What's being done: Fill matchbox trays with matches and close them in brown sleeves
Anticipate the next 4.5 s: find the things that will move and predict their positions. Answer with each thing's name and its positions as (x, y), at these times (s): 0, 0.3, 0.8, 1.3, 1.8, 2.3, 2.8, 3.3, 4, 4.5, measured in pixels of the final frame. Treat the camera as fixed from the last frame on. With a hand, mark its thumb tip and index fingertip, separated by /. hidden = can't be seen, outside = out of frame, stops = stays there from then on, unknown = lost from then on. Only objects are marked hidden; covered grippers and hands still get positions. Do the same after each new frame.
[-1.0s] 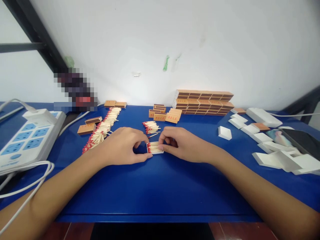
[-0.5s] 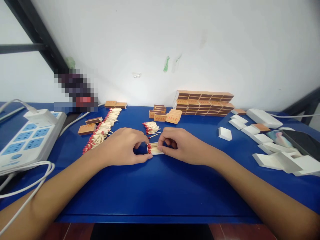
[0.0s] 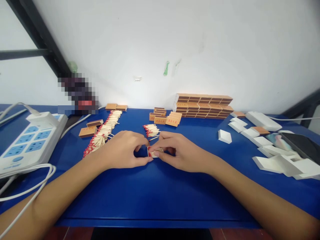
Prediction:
white matchbox tray filled with matches: (155, 153) (155, 152) (157, 152) (161, 151) (161, 151) (169, 129) (168, 135) (168, 136) (168, 132) (162, 120)
brown matchbox sleeve with red print: (173, 121) (173, 121) (172, 122) (161, 136) (153, 133) (152, 131) (154, 134) (153, 134) (153, 131) (151, 124)
left hand: (151, 158)/(145, 154) (151, 158)/(147, 153) (151, 159)/(148, 153) (157, 151)/(153, 128) (149, 140)/(147, 132) (150, 138)/(146, 129) (151, 140)/(148, 130) (150, 141)/(148, 130) (151, 139)/(148, 128) (151, 132)/(146, 123)
right hand: (158, 153)/(151, 156) (160, 151)/(152, 154) (172, 125)/(172, 117) (163, 144)/(161, 133) (165, 162)/(161, 141) (170, 137)/(172, 129) (169, 144)/(168, 135) (168, 143)/(165, 134) (166, 138)/(162, 131) (164, 128)/(167, 107)

